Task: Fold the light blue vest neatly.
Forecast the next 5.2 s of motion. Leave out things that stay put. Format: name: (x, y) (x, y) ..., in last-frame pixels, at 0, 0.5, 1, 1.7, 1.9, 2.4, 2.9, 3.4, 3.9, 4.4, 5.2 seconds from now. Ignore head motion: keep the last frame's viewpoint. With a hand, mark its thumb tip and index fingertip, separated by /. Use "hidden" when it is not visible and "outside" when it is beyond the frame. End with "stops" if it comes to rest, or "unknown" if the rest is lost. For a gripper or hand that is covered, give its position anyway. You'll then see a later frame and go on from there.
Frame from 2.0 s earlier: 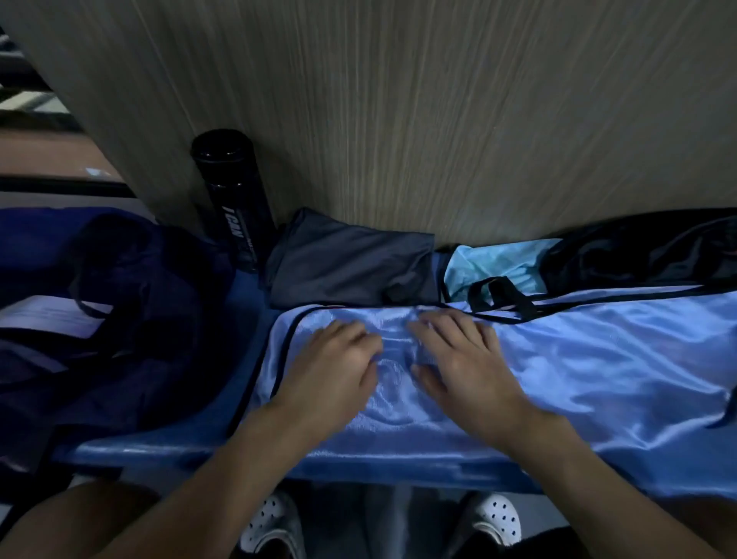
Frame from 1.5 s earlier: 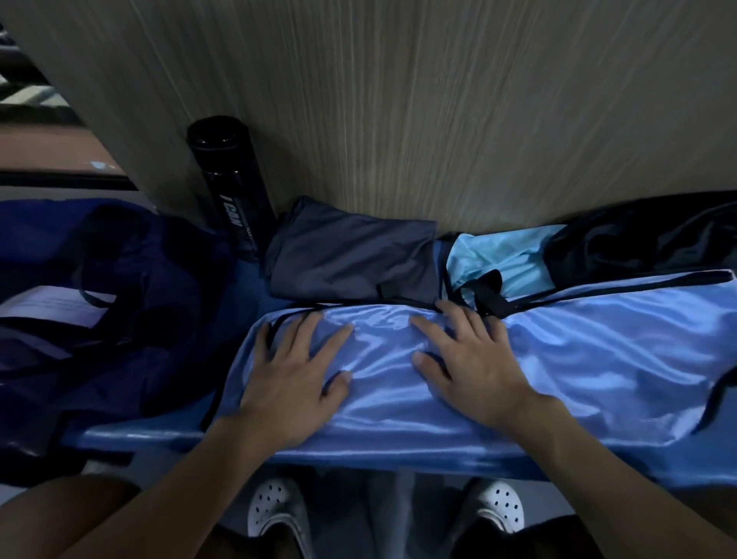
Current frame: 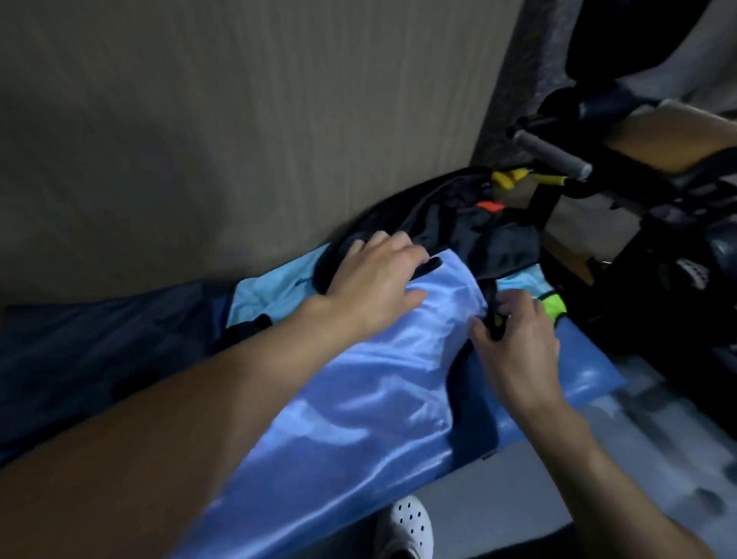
light blue satin vest with black trim: (322, 415) (340, 391) (332, 401) (220, 481) (243, 465) (249, 461) (241, 443) (246, 439) (254, 446) (212, 468) outside
left hand: (427, 286)/(425, 255) (452, 256)/(441, 254) (442, 272)/(449, 264) (288, 358)/(327, 352) (357, 330)/(379, 304) (352, 329)/(358, 320) (333, 257)/(337, 249) (295, 272)/(300, 253) outside outside outside
right hand: (473, 317)/(496, 302) (478, 297)/(492, 291) (466, 308)/(478, 295) (378, 381)/(383, 381) (407, 357)/(417, 369) (404, 376)/(432, 384) (430, 316)/(439, 335) (407, 320)/(417, 290) (98, 471)/(84, 451) (41, 513)/(21, 493) outside

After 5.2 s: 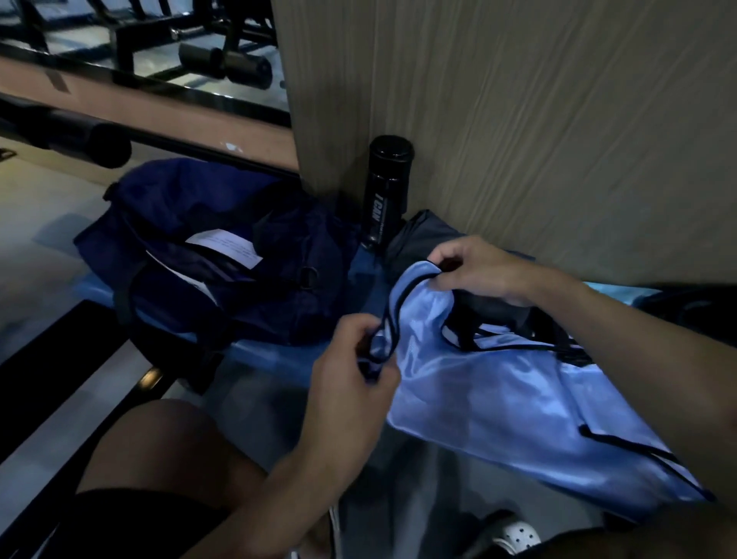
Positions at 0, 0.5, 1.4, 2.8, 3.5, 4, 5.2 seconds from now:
light blue satin vest with black trim: (512, 398) (564, 410) (541, 424) (622, 404) (565, 400) (571, 420) (575, 436)
left hand: (392, 361)/(388, 338) (571, 445)/(587, 403) (636, 397)/(663, 368) (677, 303)/(685, 304) (548, 373)/(556, 359) (595, 389)/(587, 364) (579, 399)/(564, 365)
right hand: (431, 287)/(425, 280) (567, 345)/(544, 338) (674, 429)/(679, 429) outside (580, 442)/(582, 432) (615, 428)/(620, 417) (638, 431)/(675, 395)

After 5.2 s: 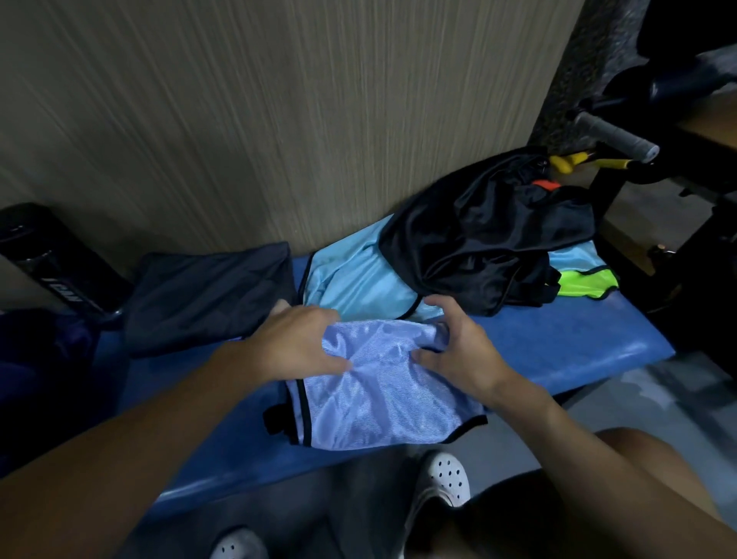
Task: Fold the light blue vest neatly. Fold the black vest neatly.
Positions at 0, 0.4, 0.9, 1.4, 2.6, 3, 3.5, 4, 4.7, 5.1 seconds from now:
light blue satin vest with black trim: (380, 386) (368, 386) (254, 324) (226, 279) (210, 288) stops
black satin vest: (484, 233) (484, 233) (484, 233) (484, 233) (484, 233) (484, 233) (477, 236) (403, 276) (350, 386) (290, 376)
left hand: (353, 359)/(327, 337) (328, 355)/(308, 339) (204, 291)/(181, 225) (199, 299)/(195, 278) (271, 266)/(281, 254) (424, 249)/(416, 213) (423, 209)/(425, 207) (337, 158)/(345, 156) (301, 289)/(281, 308) (162, 63)/(166, 95)
right hand: (410, 353)/(423, 303) (410, 334)/(428, 279) (302, 283)/(335, 227) (255, 255)/(281, 223) (312, 265)/(324, 246) (476, 285)/(490, 240) (495, 241)/(495, 246) (445, 227)/(474, 239) (323, 206)/(345, 237) (344, 358)/(349, 341)

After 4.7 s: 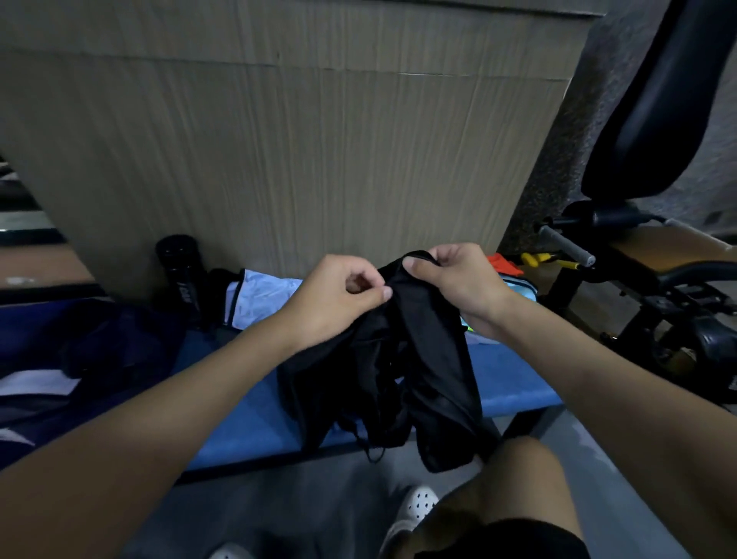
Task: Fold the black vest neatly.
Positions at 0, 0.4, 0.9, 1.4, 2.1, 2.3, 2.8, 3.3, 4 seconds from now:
black satin vest: (386, 363) (359, 346) (357, 346) (411, 376) (414, 373) (410, 372) (421, 375) (405, 368) (405, 382)
left hand: (388, 292)/(381, 297) (367, 208)/(365, 217) (342, 224)/(346, 224) (429, 309)/(431, 304) (441, 221)/(452, 223) (396, 230)/(410, 229) (431, 291)/(428, 277) (439, 185)/(390, 224) (431, 302)/(429, 289)
right hand: (402, 260)/(406, 274) (403, 324)/(402, 321) (398, 298)/(399, 309) (488, 231)/(496, 242) (463, 310)/(477, 313) (471, 281)/(483, 287) (489, 243)/(491, 249) (441, 269)/(449, 262) (480, 209)/(497, 235)

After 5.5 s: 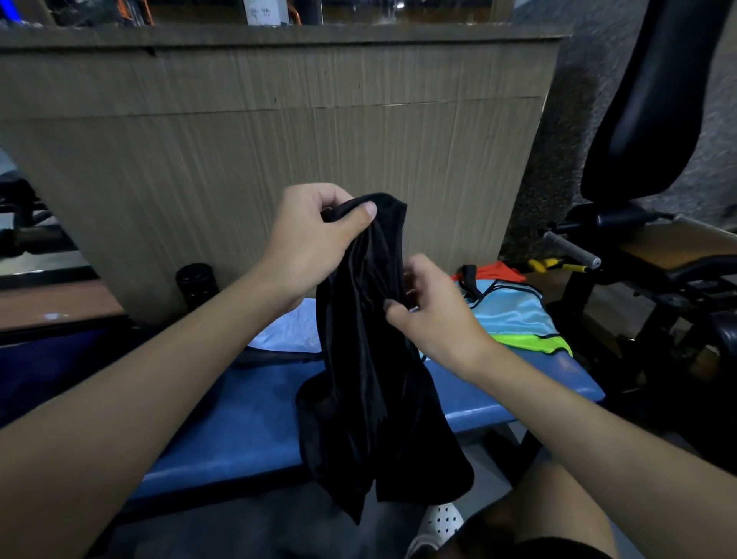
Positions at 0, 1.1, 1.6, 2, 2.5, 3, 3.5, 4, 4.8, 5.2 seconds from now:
black satin vest: (374, 369) (399, 382) (380, 372) (376, 376) (474, 414) (505, 394) (460, 395) (423, 388) (407, 386) (424, 386)
left hand: (371, 204)/(355, 228) (396, 284)/(374, 299) (366, 284)/(354, 285) (362, 286)/(345, 290) (500, 302)/(493, 298) (505, 266)/(500, 273) (494, 304)/(488, 274) (444, 241)/(430, 266) (418, 250)/(415, 263) (423, 236)/(408, 267)
right hand: (382, 300)/(383, 286) (442, 321)/(435, 323) (461, 314)/(442, 305) (463, 286)/(451, 289) (506, 273)/(499, 282) (576, 305)/(580, 325) (512, 256)/(504, 283) (470, 311)/(483, 252) (484, 261)/(468, 262) (468, 271)/(461, 269)

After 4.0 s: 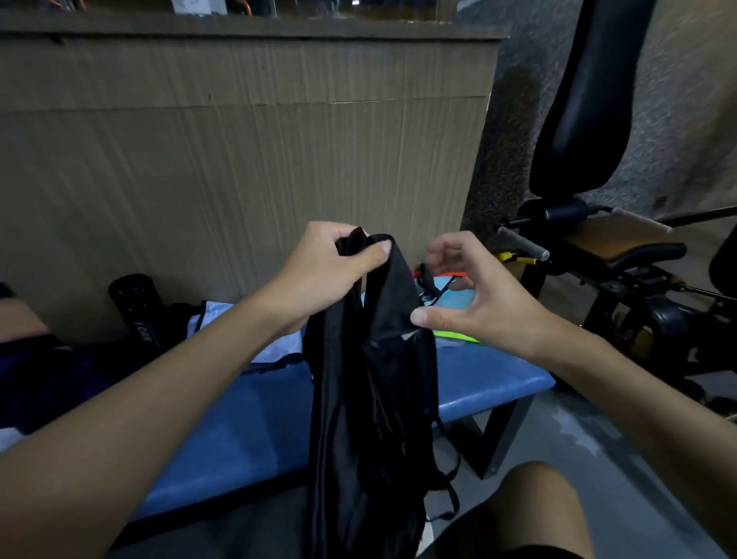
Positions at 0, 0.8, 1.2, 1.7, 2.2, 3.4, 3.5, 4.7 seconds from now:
black satin vest: (371, 398) (356, 397) (373, 395) (365, 401) (359, 399) (363, 410) (359, 410) (376, 398)
left hand: (387, 244)/(375, 271) (362, 254)/(360, 268) (365, 240)/(354, 272) (389, 299)/(380, 278) (368, 275)/(373, 277) (381, 260)/(345, 279) (383, 253)/(349, 277) (352, 274)/(350, 259)
right hand: (413, 316)/(426, 255) (430, 263)/(414, 265) (414, 274)/(406, 273) (417, 261)/(415, 272) (408, 282)/(404, 277) (374, 301)/(377, 292) (374, 296)/(377, 294) (401, 267)/(413, 268)

